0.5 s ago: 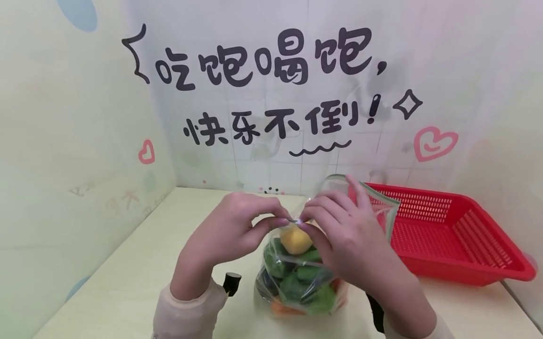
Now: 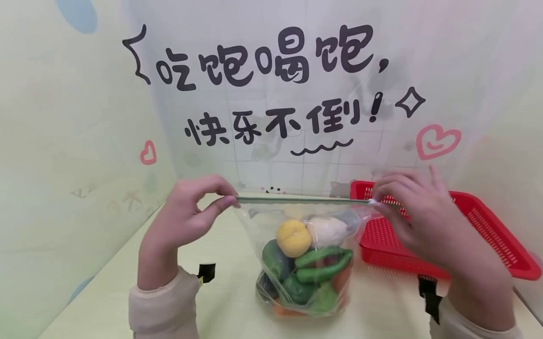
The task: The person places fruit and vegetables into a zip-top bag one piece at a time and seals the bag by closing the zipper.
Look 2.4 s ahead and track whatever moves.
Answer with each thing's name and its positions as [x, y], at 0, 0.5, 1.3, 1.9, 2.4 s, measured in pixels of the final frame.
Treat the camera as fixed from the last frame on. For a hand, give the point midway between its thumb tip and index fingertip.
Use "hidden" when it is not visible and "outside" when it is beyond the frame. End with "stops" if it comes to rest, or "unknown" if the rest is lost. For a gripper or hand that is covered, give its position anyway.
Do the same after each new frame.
clear zip-top bag of fruit and vegetables: [304, 254] [305, 263] [288, 263] [296, 260] hidden
left hand: [230, 203] [212, 200] [248, 189] [294, 274] unknown
right hand: [364, 208] [397, 201] [348, 199] [286, 286] unknown

